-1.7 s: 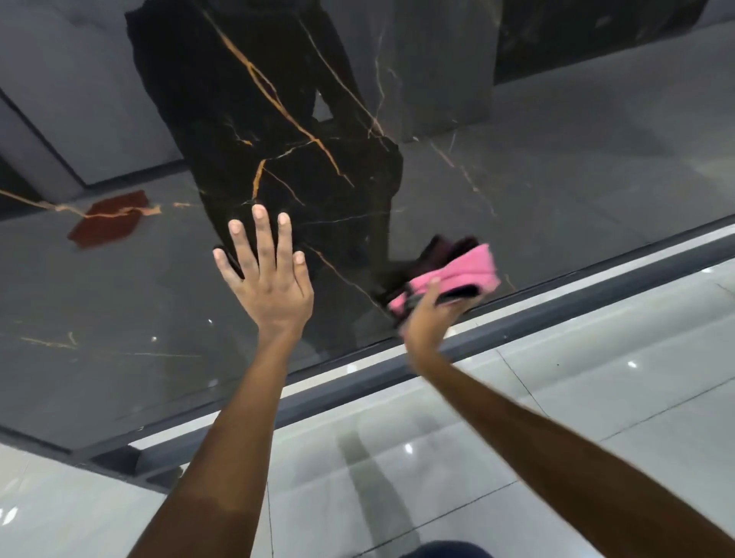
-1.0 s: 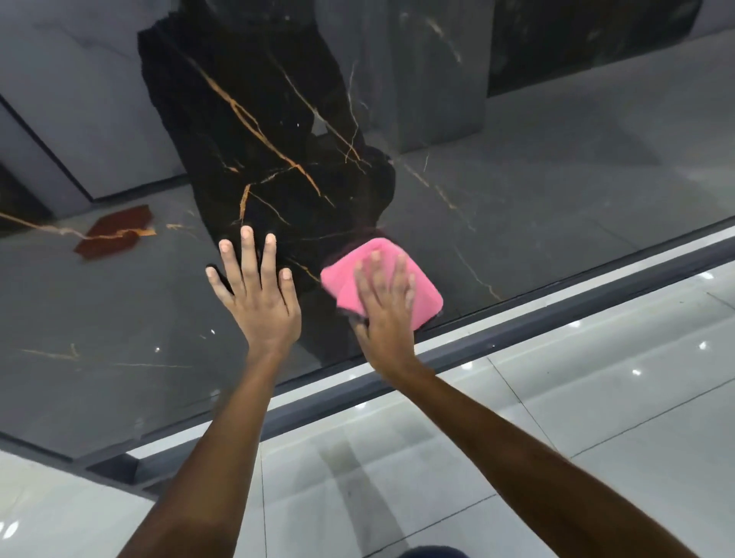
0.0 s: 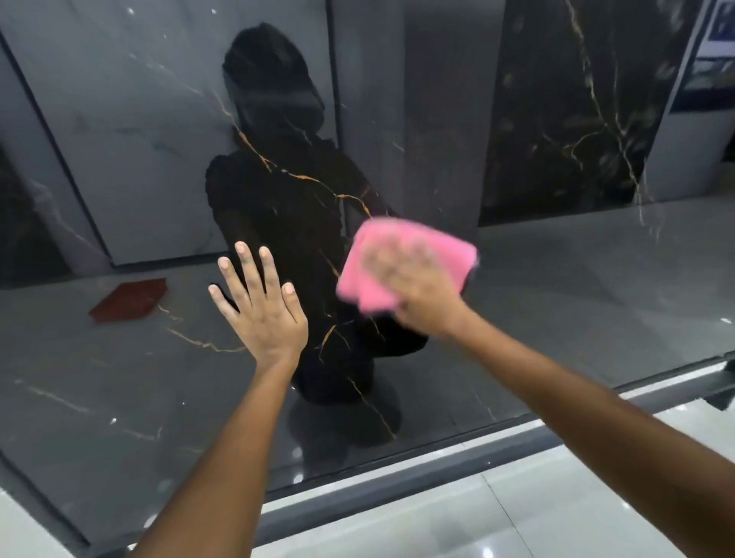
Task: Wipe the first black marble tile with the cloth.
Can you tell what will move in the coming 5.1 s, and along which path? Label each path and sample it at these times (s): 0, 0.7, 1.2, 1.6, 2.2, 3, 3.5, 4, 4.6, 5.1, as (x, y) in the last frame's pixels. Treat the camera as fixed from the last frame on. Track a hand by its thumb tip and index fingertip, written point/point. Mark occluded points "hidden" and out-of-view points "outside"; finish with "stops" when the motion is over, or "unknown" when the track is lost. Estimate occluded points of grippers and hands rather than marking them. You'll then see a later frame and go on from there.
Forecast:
pink cleaning cloth: (405, 265) (382, 185) (348, 280) (346, 276) (491, 52) outside (532, 13) (551, 95) (494, 8) (531, 71)
left hand: (279, 279)/(249, 246) (151, 291)/(121, 260) (161, 297)/(127, 261) (164, 295)/(128, 260) (295, 83)/(259, 6) (283, 87)/(238, 9) (277, 86)/(237, 12) (318, 72)/(290, 27) (380, 86)/(355, 30) (378, 88)/(352, 31)
right hand: (388, 293)/(357, 258) (348, 193)/(361, 136) (328, 280)/(302, 255) (333, 281)/(296, 252) (449, 65)/outside outside (507, 1)/outside (510, 118)/(489, 91) (473, 43)/outside (510, 106)/(491, 52)

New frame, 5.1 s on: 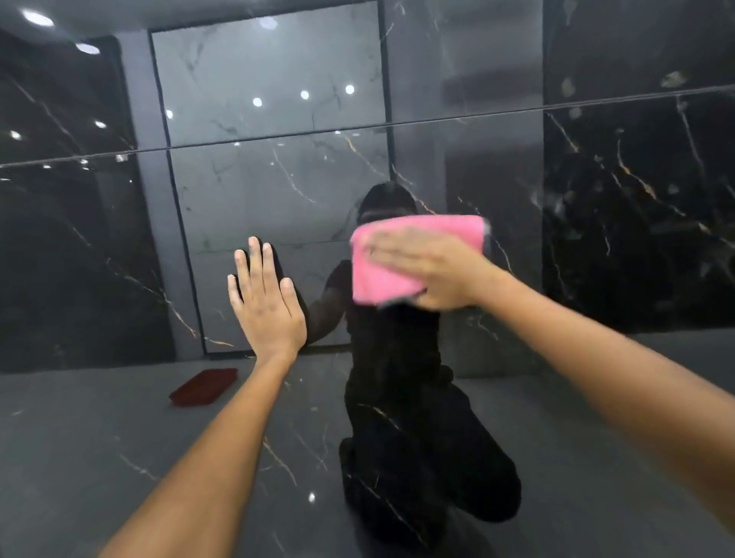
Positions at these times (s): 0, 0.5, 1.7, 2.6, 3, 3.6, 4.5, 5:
pink cleaning cloth: (417, 258) (429, 275) (382, 321) (494, 290) (448, 368) (406, 375) (426, 437) (457, 443)
left hand: (279, 279)/(259, 245) (280, 281)/(260, 246) (283, 283)/(263, 249) (286, 383)/(271, 348) (289, 420)/(271, 387) (288, 425)/(273, 393) (304, 472)/(286, 440) (309, 499)/(292, 464)
right hand: (406, 284)/(372, 249) (416, 288)/(401, 245) (379, 380)/(337, 338) (461, 307)/(472, 251) (437, 390)/(412, 346) (382, 393)/(369, 355) (400, 454)/(392, 422) (423, 458)/(437, 421)

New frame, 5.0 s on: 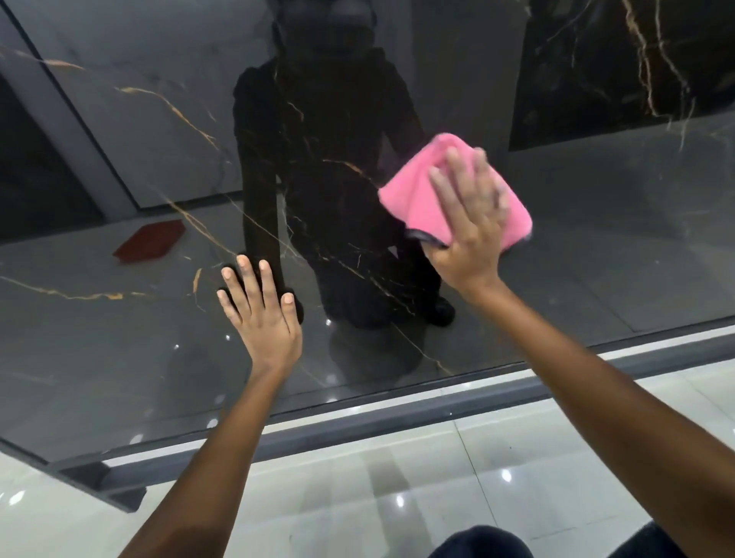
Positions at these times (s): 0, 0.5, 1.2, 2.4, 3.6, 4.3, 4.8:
pink cleaning cloth: (455, 196) (403, 256) (374, 271) (383, 332) (493, 346) (563, 281) (611, 117)
left hand: (280, 289)/(250, 257) (282, 296)/(255, 266) (237, 336)/(206, 311) (276, 340)/(264, 305) (378, 322)/(359, 293) (375, 321)/(361, 289) (338, 164)/(295, 107)
right hand: (412, 222)/(429, 173) (388, 302)/(356, 275) (356, 285)/(328, 259) (387, 334)/(340, 326) (490, 340)/(530, 351) (540, 277)/(590, 287) (576, 132)/(638, 99)

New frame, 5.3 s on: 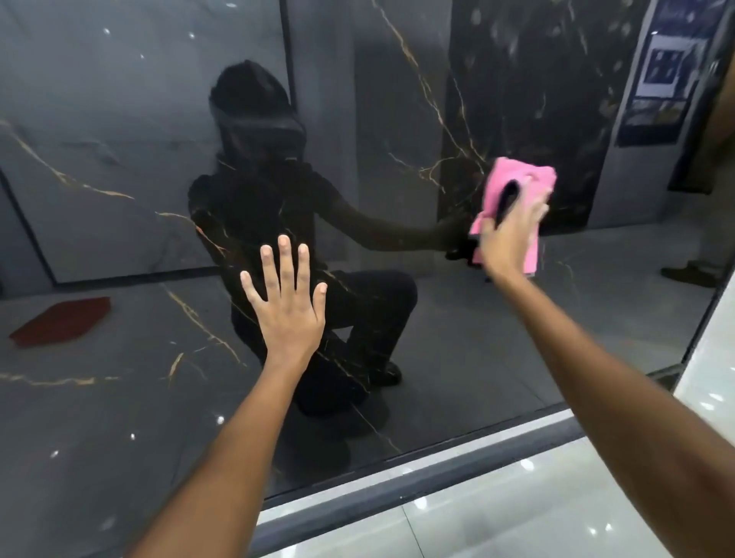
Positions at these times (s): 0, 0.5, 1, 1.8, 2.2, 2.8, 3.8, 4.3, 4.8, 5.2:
pink cleaning cloth: (512, 215) (495, 166) (484, 133) (568, 100) (624, 58) (647, 5) (656, 9) (588, 121) (554, 105) (618, 118)
left hand: (317, 280)/(293, 244) (349, 171)/(335, 116) (351, 144)/(333, 90) (392, 85)/(374, 42) (426, 65)/(408, 9) (404, 65)/(382, 9) (452, 92)/(434, 44) (449, 101)/(435, 49) (449, 99)/(437, 50) (434, 233)/(422, 196)
right hand: (461, 233)/(499, 194) (459, 183)/(514, 131) (433, 176)/(456, 114) (528, 115)/(554, 61) (606, 66)/(645, 43) (590, 10)/outside (597, 34)/outside (554, 150)/(580, 88) (526, 164)/(524, 104) (582, 162)/(602, 97)

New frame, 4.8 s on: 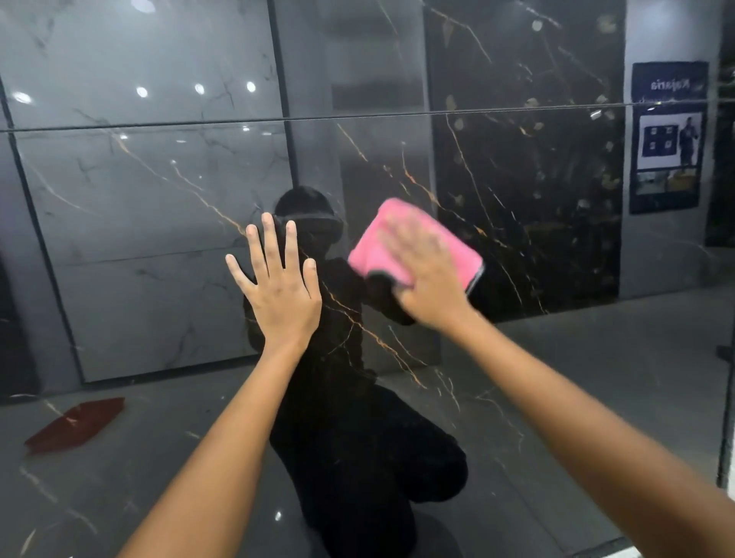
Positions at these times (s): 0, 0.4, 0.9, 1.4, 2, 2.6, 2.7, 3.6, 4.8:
pink cleaning cloth: (416, 250) (494, 253) (432, 303) (454, 324) (477, 387) outside (400, 557) outside (492, 541)
left hand: (302, 259)/(283, 222) (308, 382)/(294, 345) (305, 393)/(292, 361) (307, 394)/(291, 363) (303, 431)/(285, 396) (286, 490)/(276, 458) (287, 491)/(276, 460) (309, 525)/(303, 487) (364, 497)/(350, 470)
right hand: (404, 303)/(382, 254) (473, 293)/(472, 235) (419, 326)/(405, 279) (434, 363)/(418, 320) (457, 435)/(446, 383) outside (407, 547)/outside outside (472, 555)/(515, 555)

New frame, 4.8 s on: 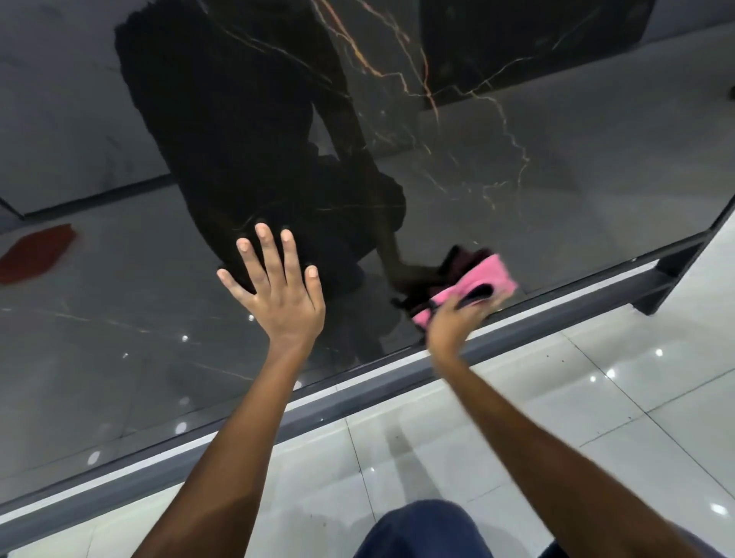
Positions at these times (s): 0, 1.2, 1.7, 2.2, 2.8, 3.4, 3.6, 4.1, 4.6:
pink cleaning cloth: (466, 290) (523, 19) outside outside outside hidden hidden hidden hidden
left hand: (304, 262)/(273, 229) (182, 68)/outside (166, 30)/outside unknown
right hand: (443, 304)/(489, 299) (501, 36)/outside outside outside unknown

